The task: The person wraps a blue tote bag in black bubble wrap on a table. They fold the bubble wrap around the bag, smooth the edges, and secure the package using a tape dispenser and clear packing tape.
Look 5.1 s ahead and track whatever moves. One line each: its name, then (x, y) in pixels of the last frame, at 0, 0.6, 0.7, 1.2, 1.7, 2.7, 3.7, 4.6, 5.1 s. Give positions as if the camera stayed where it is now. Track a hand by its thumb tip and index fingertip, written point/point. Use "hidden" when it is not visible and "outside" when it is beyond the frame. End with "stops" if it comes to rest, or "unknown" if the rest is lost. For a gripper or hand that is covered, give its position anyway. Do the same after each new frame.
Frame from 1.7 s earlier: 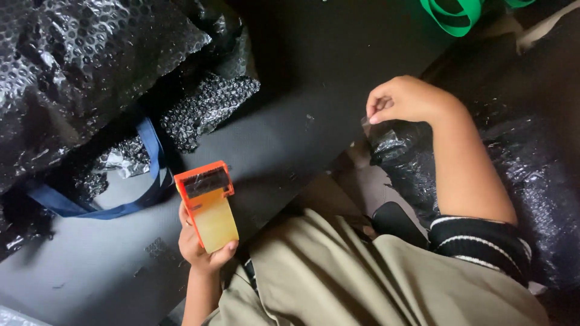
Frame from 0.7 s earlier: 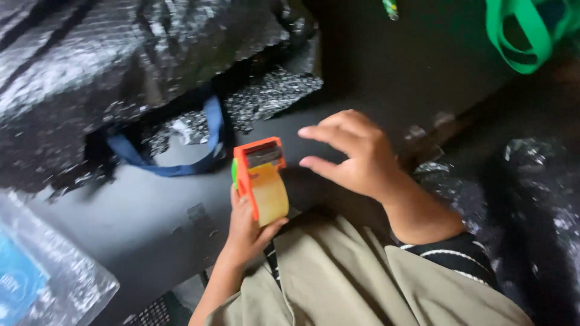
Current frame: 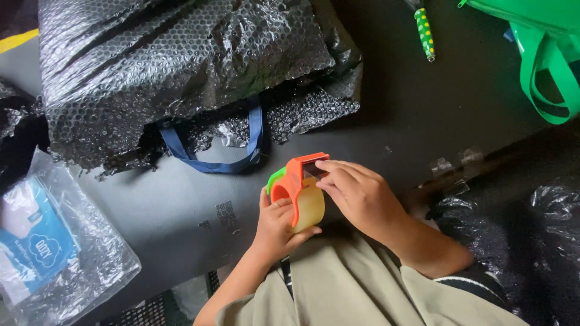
piece of clear tape: hidden (326, 215) (331, 215) (330, 150) (309, 146) (329, 155) (414, 200) (418, 186) (419, 180)
left hand: (319, 230)/(309, 214) (321, 235)/(309, 216) (322, 233)/(310, 215) (312, 233)/(303, 225) (311, 232)/(308, 227) (319, 232)/(305, 220) (312, 237)/(309, 222) stops
right hand: (320, 183)/(326, 186) (328, 208)/(349, 221) (334, 209)/(357, 223) (325, 141)/(350, 132) (300, 141)/(323, 126) (322, 152)/(340, 150) (414, 192)/(417, 187) (401, 164)/(413, 149) (325, 185)/(331, 190)

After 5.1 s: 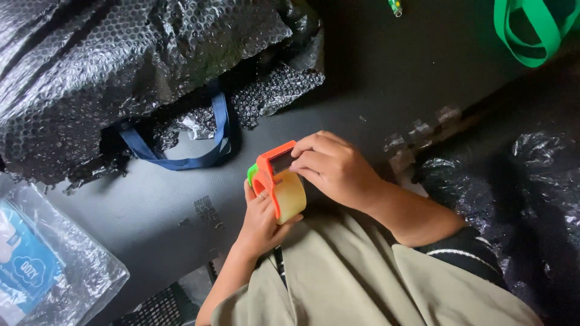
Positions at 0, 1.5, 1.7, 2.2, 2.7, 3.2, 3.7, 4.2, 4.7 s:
orange tape dispenser with tape roll: (277, 182) (279, 182) (280, 182) (283, 188) (291, 184) (292, 184) (287, 187) (284, 187) (278, 184)
piece of clear tape: hidden (279, 145) (264, 124) (273, 143) (294, 141) (314, 134) (390, 169) (371, 177) (371, 174)
right hand: (291, 164)/(298, 169) (282, 148)/(311, 128) (266, 125)/(280, 109) (273, 150)/(286, 140) (290, 140)/(306, 135) (310, 120)/(328, 117) (380, 156)/(387, 150) (363, 169)/(369, 165) (349, 155)/(357, 133)

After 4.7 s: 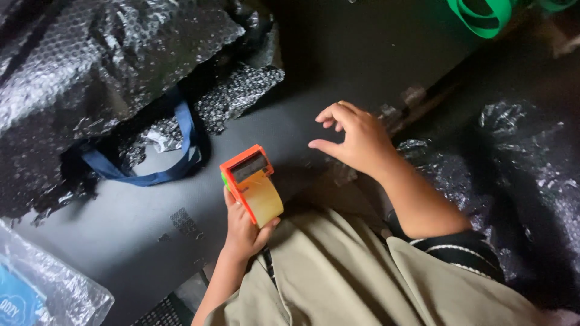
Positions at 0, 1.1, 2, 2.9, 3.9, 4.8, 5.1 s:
orange tape dispenser with tape roll: (252, 185) (241, 180) (254, 179) (257, 179) (245, 187) (254, 183) (257, 185)
piece of clear tape: hidden hidden (247, 130) (254, 137) (313, 182) hidden hidden
left hand: (277, 218)/(271, 204) (275, 219)/(269, 194) (274, 222)/(268, 206) (280, 215)/(267, 203) (273, 217)/(264, 207) (285, 210)/(273, 200) (288, 211)/(277, 200)
right hand: (316, 147)/(321, 124) (252, 193)/(263, 193) (233, 114)/(246, 108) (246, 131)/(254, 126) (313, 174)/(317, 169) (255, 168)/(258, 171) (258, 177)/(262, 175)

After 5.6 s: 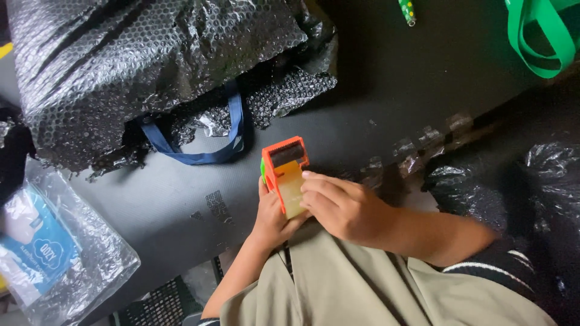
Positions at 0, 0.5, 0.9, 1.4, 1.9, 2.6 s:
orange tape dispenser with tape roll: (285, 176) (292, 179) (291, 180) (292, 184) (296, 187) (186, 208)
piece of clear tape: hidden (315, 205) (306, 153) (294, 133) (305, 148) (317, 202)
left hand: (312, 209)/(306, 194) (317, 216)/(307, 194) (311, 219)/(304, 203) (309, 218)/(300, 204) (311, 219)/(301, 204) (196, 242)/(157, 197)
right hand: (299, 200)/(304, 201) (313, 191)/(333, 208) (308, 142)/(320, 142) (285, 126)/(297, 116) (297, 144)/(312, 143) (317, 196)/(320, 190)

